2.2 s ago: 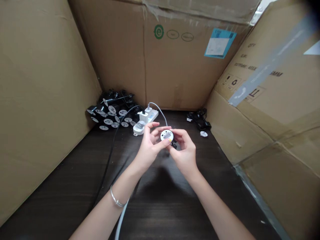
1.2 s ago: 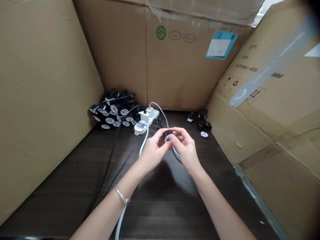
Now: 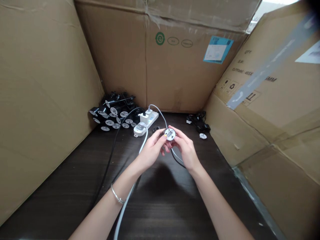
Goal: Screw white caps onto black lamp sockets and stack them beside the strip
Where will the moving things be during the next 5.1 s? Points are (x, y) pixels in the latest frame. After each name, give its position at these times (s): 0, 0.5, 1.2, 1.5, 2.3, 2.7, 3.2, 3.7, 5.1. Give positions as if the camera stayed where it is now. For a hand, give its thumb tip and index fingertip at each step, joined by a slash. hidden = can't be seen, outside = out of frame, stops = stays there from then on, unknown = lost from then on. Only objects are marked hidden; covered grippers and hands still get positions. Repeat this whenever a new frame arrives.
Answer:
black lamp socket: (166, 134) (166, 134) (168, 138) (167, 139) (168, 137) (169, 138) (169, 138) (169, 141) (168, 136)
white round cap: (170, 135) (169, 138) (172, 139) (170, 139) (170, 138) (169, 137) (170, 138) (169, 141) (168, 143)
left hand: (168, 135)/(171, 133) (168, 137)/(171, 134) (172, 142)/(172, 132) (169, 136)/(173, 136) (170, 139)/(171, 131) (170, 139)/(171, 132) (170, 142)/(172, 134) (169, 138)/(173, 135) (167, 139)/(169, 139)
right hand: (175, 135)/(168, 127) (173, 137)/(169, 132) (179, 136)/(171, 128) (175, 138)/(169, 132) (174, 139)/(168, 130) (174, 139)/(167, 130) (174, 140)/(167, 131) (173, 137)/(169, 139) (172, 140)/(168, 140)

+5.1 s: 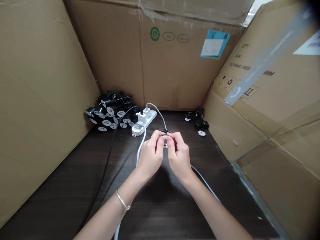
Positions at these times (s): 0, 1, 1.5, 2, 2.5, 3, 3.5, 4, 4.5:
black lamp socket: (166, 135) (166, 131) (165, 129) (163, 117) (87, 79) (95, 88) (103, 93) (115, 97) (123, 94)
left hand: (164, 137)/(167, 137) (164, 139)/(167, 129) (163, 141)/(167, 131) (160, 129)/(158, 123) (93, 89)/(84, 81) (98, 98)/(95, 93) (98, 98)/(97, 93) (109, 95)/(112, 90) (118, 96)/(116, 90)
right hand: (169, 138)/(166, 139) (172, 136)/(170, 134) (171, 141)/(166, 130) (164, 141)/(170, 124) (167, 140)/(171, 125) (169, 138)/(169, 127) stops

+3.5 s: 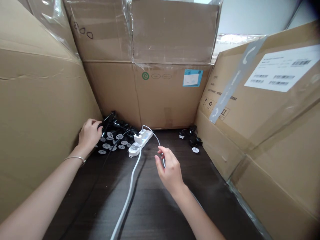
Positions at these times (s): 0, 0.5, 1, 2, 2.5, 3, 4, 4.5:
black lamp socket: (106, 121) (115, 124) (122, 120) (113, 125) (111, 126) (111, 126) hidden hidden
black lamp socket: (194, 139) (194, 139) (194, 139) (194, 139) (193, 135) (185, 126) (156, 154) (157, 152)
white round cap: (195, 150) (195, 150) (195, 150) (195, 150) hidden hidden hidden (165, 151)
left hand: (102, 126)/(101, 122) (111, 122)/(114, 118) (118, 123)/(117, 117) (114, 128)/(107, 125) (145, 147)/(145, 142) (147, 153)/(149, 150) (152, 154)/(156, 150) (151, 153)/(152, 151)
right hand: (158, 157)/(158, 148) (159, 157)/(157, 149) (160, 156)/(159, 149) (168, 151)/(167, 145) (188, 142)/(190, 136) (184, 132)/(185, 130) (188, 155)/(186, 153) (167, 149)/(169, 145)

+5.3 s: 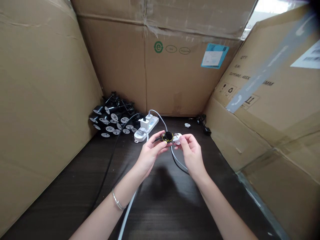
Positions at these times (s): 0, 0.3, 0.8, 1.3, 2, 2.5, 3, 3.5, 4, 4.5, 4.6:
white round cap: (177, 139) (175, 138) (173, 139) (174, 138) (174, 139) (172, 140) (169, 142) (171, 142) (170, 142) (180, 139) (185, 136)
left hand: (167, 142)/(164, 132) (170, 145)/(166, 133) (173, 147)/(168, 135) (172, 147)/(167, 135) (172, 147)/(167, 135) (169, 145)/(168, 135) (167, 141)/(166, 135) (168, 141)/(168, 136) (164, 139)/(164, 134) (162, 137)/(162, 133) (162, 137)/(162, 133)
right hand: (181, 136)/(179, 141) (178, 138)/(178, 141) (173, 144)/(173, 144) (175, 144)/(175, 144) (176, 144)/(177, 145) (173, 147)/(171, 146) (176, 146)/(175, 141) (176, 141)/(175, 136) (171, 147)/(169, 138) (176, 144)/(180, 134) (181, 141)/(183, 131)

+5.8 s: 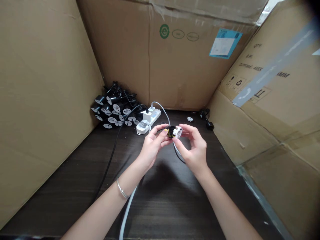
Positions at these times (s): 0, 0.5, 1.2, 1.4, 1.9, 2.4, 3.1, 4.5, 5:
white round cap: (178, 132) (174, 133) (173, 135) (171, 135) (173, 135) (173, 136) (174, 136) (172, 139) (169, 140)
left hand: (168, 130)/(168, 126) (168, 130)/(168, 126) (174, 136)/(170, 126) (170, 132)/(171, 127) (175, 138)/(174, 129) (175, 140)/(174, 130) (174, 138)/(175, 129) (178, 143)/(175, 131) (177, 144)/(172, 135)
right hand: (176, 140)/(180, 126) (174, 139)/(176, 129) (175, 139)/(174, 127) (176, 136)/(181, 122) (177, 134)/(173, 127) (176, 134)/(172, 126) (176, 134)/(173, 125) (175, 135)/(172, 127) (171, 138)/(170, 129)

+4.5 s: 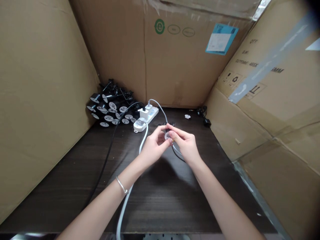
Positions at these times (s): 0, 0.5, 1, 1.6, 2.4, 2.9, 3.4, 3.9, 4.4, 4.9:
black lamp socket: (167, 131) (166, 131) (167, 131) (128, 87) (104, 84) (110, 89) (107, 87) (104, 93) stops
black lamp socket: (205, 118) (205, 118) (205, 118) (205, 118) (205, 118) (205, 118) (205, 118) (205, 116) (175, 119) (165, 127)
left hand: (174, 140)/(172, 128) (173, 141)/(168, 132) (173, 142)/(167, 134) (132, 103)/(129, 96) (108, 87)/(102, 82) (109, 94)/(103, 89) (105, 91)/(103, 84) (163, 127)/(167, 120) (168, 131)/(172, 120) (159, 123)/(166, 126)
right hand: (171, 132)/(168, 124) (167, 135)/(166, 126) (166, 138)/(165, 130) (188, 124)/(180, 120) unknown

